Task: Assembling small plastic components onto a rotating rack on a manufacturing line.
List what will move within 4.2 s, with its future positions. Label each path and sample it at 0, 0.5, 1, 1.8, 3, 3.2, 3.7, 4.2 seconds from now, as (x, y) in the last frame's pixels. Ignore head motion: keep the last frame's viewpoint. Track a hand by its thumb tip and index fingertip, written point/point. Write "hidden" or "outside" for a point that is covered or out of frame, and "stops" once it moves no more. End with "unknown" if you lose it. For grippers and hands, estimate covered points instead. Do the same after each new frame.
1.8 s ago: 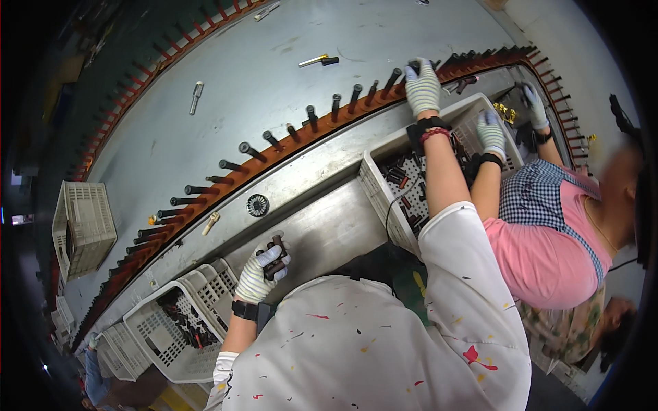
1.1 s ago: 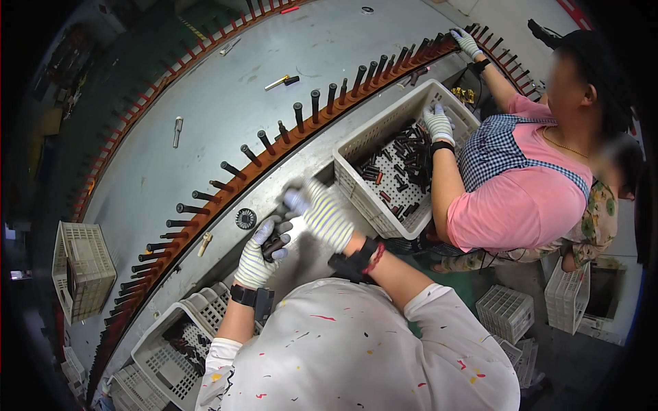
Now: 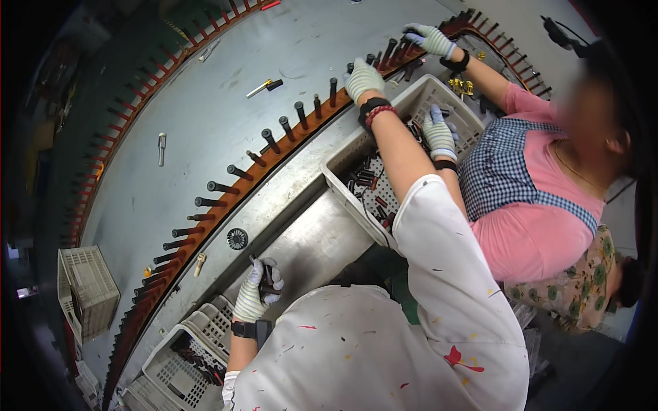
dark plastic tube: hidden (266, 251) (398, 95) hidden hidden hidden hidden hidden
dark plastic tube: hidden hidden hidden hidden (341, 183) (384, 127) (401, 59) hidden
left hand: (255, 261)/(273, 264) (279, 263)/(288, 265) (258, 272)/(269, 264) (254, 261)/(258, 251) (257, 258)/(263, 248) (257, 260)/(263, 253) (265, 260)/(275, 255) (261, 258)/(276, 257)
right hand: (349, 73)/(358, 67) (268, 261)/(268, 246) (385, 96)/(392, 89) (359, 80)/(363, 73) (344, 178)/(342, 172) (390, 117)/(387, 111) (395, 60)/(398, 60) (369, 74)/(378, 62)

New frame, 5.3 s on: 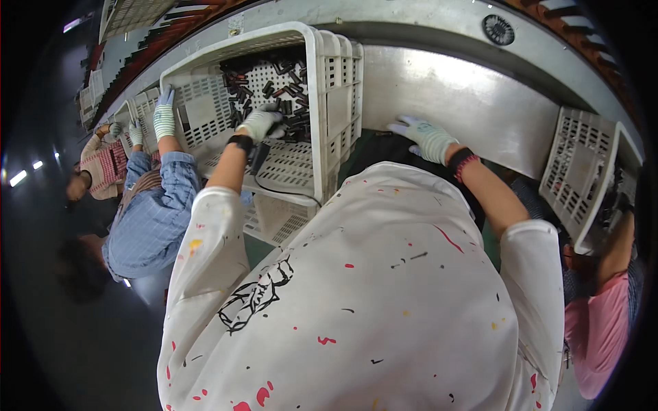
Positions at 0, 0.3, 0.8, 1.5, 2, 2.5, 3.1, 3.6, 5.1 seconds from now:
handful of dark plastic tubes: hidden hidden hidden hidden (273, 92) (242, 104) (455, 70) (478, 93) (523, 76)
dark plastic tube: hidden hidden hidden (447, 91) (608, 84) hidden hidden hidden hidden
left hand: (272, 98)/(277, 101) (308, 106)/(310, 109) (309, 94)/(321, 91) (290, 92)/(291, 77) (287, 93)/(289, 81) (221, 85)/(236, 86) (470, 24)/(488, 34) (492, 81)/(498, 70) (543, 61)/(547, 58)
right hand: (415, 146)/(393, 128) (394, 141)/(375, 136) (360, 127)/(363, 122) (451, 90)/(452, 89) unknown

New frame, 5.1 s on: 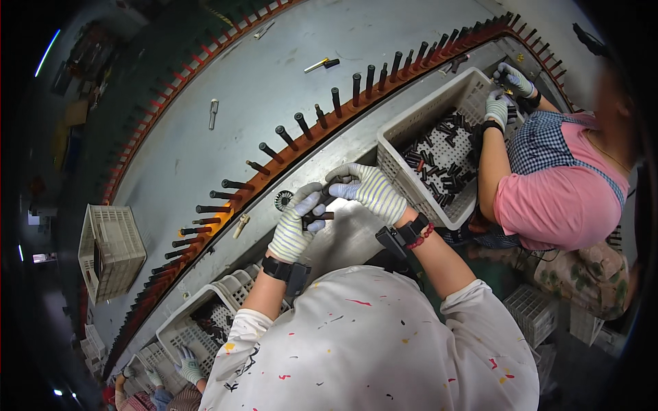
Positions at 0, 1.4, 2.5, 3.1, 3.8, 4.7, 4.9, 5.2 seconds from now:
handful of dark plastic tubes: (314, 216) (314, 233) (309, 235) (316, 233) hidden hidden hidden hidden
dark plastic tube: hidden hidden hidden (359, 174) (431, 43) hidden hidden hidden
left hand: (312, 195)/(317, 186) (308, 214)/(307, 194) (302, 223)/(314, 215) (320, 212)/(333, 206) (307, 222)/(318, 219) (233, 257)/(238, 253) (245, 240)/(250, 232) (263, 244)/(266, 230)
right hand: (333, 187)/(330, 181) (316, 217)/(311, 218) (386, 83)/(390, 76) (362, 156)/(358, 149) (421, 41)/(429, 42) (318, 242)/(313, 237) (331, 248)/(326, 243) (328, 255)/(323, 250)

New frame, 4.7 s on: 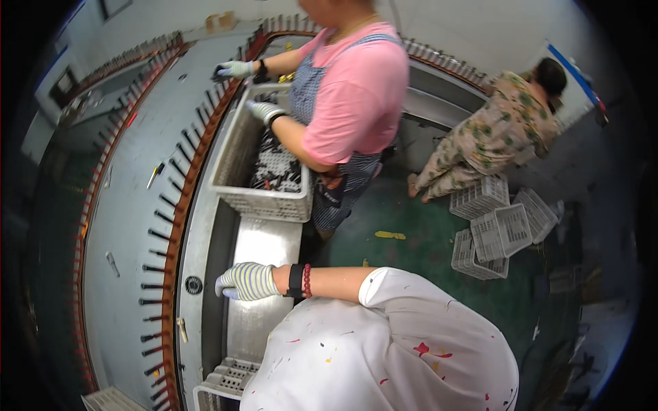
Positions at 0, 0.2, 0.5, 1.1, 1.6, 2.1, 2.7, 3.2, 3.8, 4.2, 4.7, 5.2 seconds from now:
handful of dark plastic tubes: hidden hidden hidden hidden (220, 337) (229, 321) (218, 317) (232, 297) (228, 308) (225, 317) (251, 359) hidden
left hand: (217, 371)/(218, 366) (211, 350)/(210, 343) (220, 339)/(214, 328) outside (202, 328)/(200, 307) (212, 312)/(218, 300) (191, 303)/(218, 297) (235, 298)/(231, 288) (225, 309)/(223, 301) (217, 313)/(223, 309) (240, 360)/(247, 353) (222, 366)/(231, 361)
right hand: (227, 292)/(223, 292) (240, 289)/(236, 290) (245, 296)/(241, 297) (236, 314)/(231, 317) (211, 323)/(203, 322) (159, 214)/(154, 207) (207, 302)/(202, 298) (190, 153)/(187, 144) (157, 220)/(159, 218) (160, 246)/(155, 243) (151, 271)/(150, 266) (221, 349)/(222, 344)

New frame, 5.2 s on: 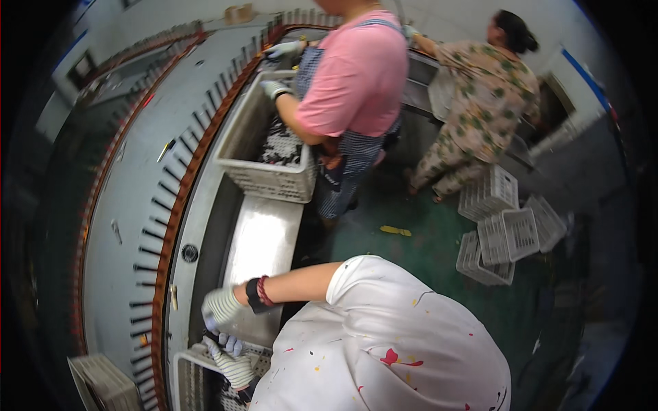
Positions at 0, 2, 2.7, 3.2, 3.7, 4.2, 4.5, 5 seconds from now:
handful of dark plastic tubes: hidden hidden (192, 369) (209, 290) (175, 283) (174, 317) hidden hidden
left hand: (205, 339)/(215, 335) (257, 355)/(259, 344) (172, 370)/(192, 363) (207, 287)/(206, 276) (175, 279)/(176, 273) (163, 311)/(176, 308) (214, 398)/(228, 402) (266, 388)/(274, 383)
right hand: (207, 322)/(210, 318) (142, 248)/(146, 242) (182, 364)/(168, 358) (167, 189)/(157, 181) (154, 232)/(146, 223) (180, 167)/(177, 164) (183, 140)/(188, 135) (174, 182)/(177, 179)

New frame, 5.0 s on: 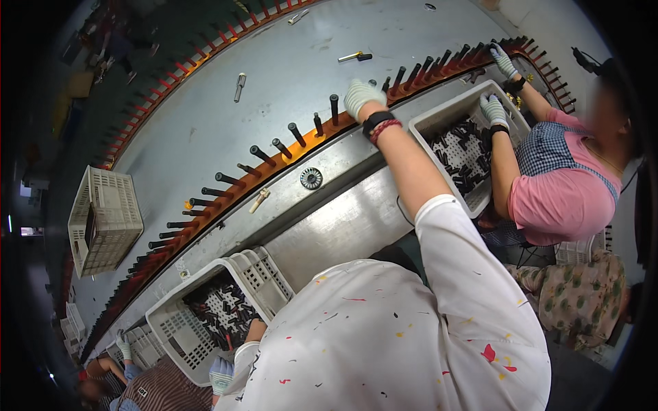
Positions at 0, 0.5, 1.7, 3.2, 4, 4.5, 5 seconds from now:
dark plastic tube: hidden hidden hidden hidden (410, 127) (464, 61) hidden
left hand: (256, 298)/(265, 299) (217, 286)/(220, 289) (309, 204)/(320, 206) (326, 215)/(333, 220) (343, 212)/(344, 202) (201, 259)/(203, 252) (186, 329)/(184, 315)
right hand: (351, 95)/(354, 93) (318, 184)/(313, 177) (378, 82)/(375, 71) (407, 73)/(411, 66) (404, 131)/(409, 118) (457, 58)/(461, 54) (434, 92)/(437, 78)

